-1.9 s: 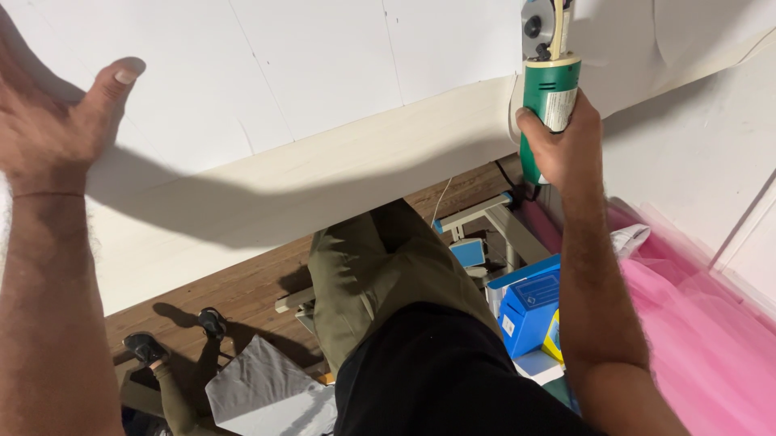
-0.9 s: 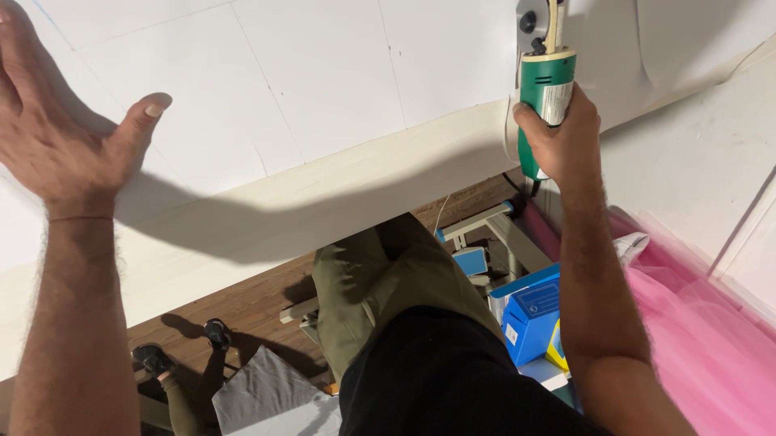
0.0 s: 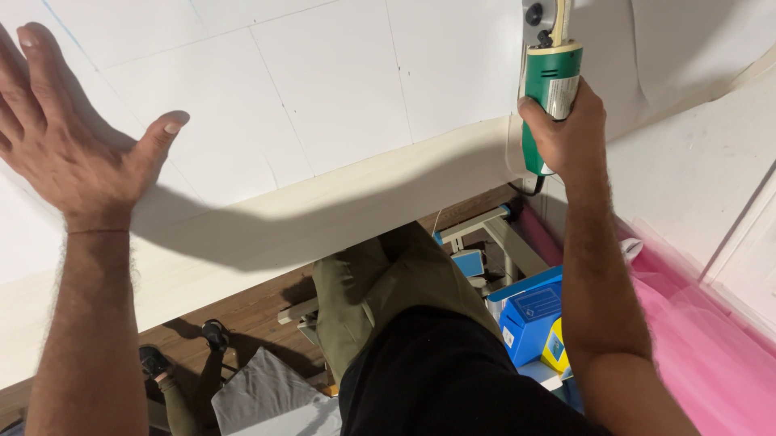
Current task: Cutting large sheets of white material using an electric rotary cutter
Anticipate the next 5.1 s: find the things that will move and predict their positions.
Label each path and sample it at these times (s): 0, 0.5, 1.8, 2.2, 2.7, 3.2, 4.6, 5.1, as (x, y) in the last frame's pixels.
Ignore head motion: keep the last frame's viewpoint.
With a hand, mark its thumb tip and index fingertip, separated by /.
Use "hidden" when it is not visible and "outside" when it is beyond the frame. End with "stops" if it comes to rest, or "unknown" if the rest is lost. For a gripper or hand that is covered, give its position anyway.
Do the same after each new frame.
green electric rotary cutter: (552, 74) (554, 61) (562, 10) outside outside outside (679, 62) (713, 82)
left hand: (179, 118)/(26, 30) (181, 118)/(28, 32) (188, 124)/(39, 41) (189, 124)/(39, 40) (190, 124)/(42, 46) (196, 124)/(47, 44) (440, 126)/(320, 110) (448, 154)/(333, 136)
right hand: (526, 103)/(543, 108) (528, 91)/(542, 94) (532, 46)/(545, 45) (534, 27)/(547, 25) (536, 5)/(550, 4) outside (669, 97)/(688, 72) (696, 118)/(699, 99)

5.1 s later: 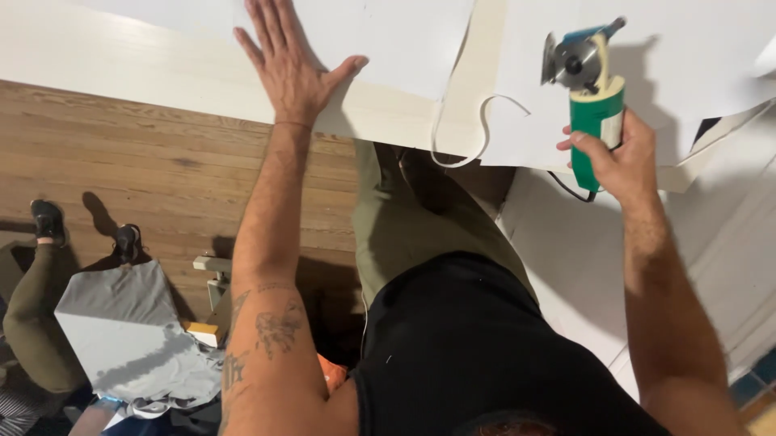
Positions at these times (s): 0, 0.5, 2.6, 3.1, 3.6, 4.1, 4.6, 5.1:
green electric rotary cutter: (594, 105) (578, 39) hidden hidden hidden outside outside outside
large white sheet with marked lines: (358, 29) (358, 29) (358, 29) (358, 29) (358, 29) (358, 29) (335, 20) (334, 18)
left hand: (363, 60)/outside (360, 81)/(285, 28) (505, 82)/(469, 18) (503, 97)/(467, 32) (499, 103)/(463, 33) stops
right hand: (574, 134)/(583, 121) (569, 74)/(589, 53) unknown

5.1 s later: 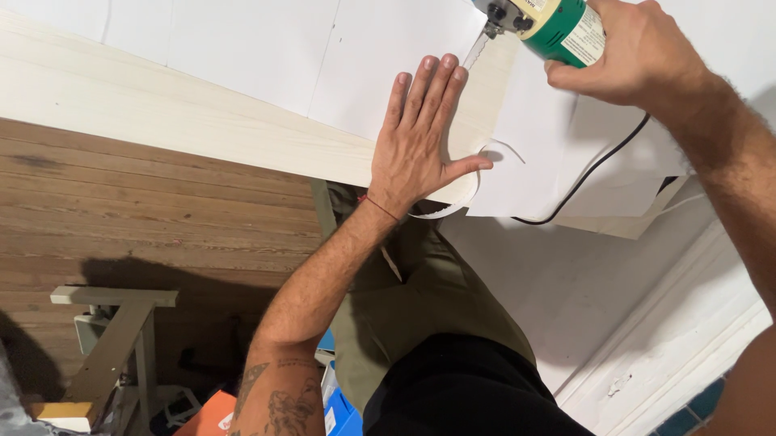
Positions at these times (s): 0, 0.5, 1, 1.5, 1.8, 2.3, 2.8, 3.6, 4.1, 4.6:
green electric rotary cutter: (559, 27) (552, 23) (544, 20) (537, 20) (534, 17) (526, 12) (518, 6) outside outside outside
large white sheet with marked lines: (315, 51) (310, 50) (309, 52) (310, 55) (311, 55) (313, 53) (316, 50) (319, 49) (322, 49) (330, 46)
left hand: (499, 166)/(461, 70) (497, 167)/(460, 69) (498, 169)/(460, 70) (499, 171)/(463, 72) (499, 172)/(462, 73) (499, 173)/(464, 73) (499, 174)/(464, 72) (501, 178)/(464, 72) (500, 191)/(466, 77) (500, 199)/(468, 79)
right hand: (556, 69)/(563, 13) (550, 63)/(553, 14) (541, 58)/(557, 24) (534, 58)/(555, 35) (527, 55)/(548, 27) (518, 49)/(537, 23) (511, 42)/(528, 10) (502, 31)/outside (497, 22)/outside (488, 14)/outside

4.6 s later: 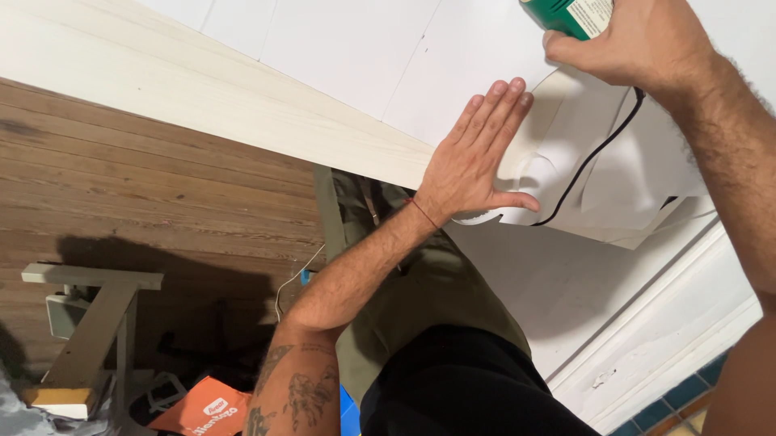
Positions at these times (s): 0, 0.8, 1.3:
green electric rotary cutter: (565, 12) (553, 2) outside
left hand: (545, 211)/(526, 98) (384, 114)/(263, 53) (351, 102)/(207, 41)
right hand: (557, 42)/outside (544, 38)/outside (542, 28)/outside

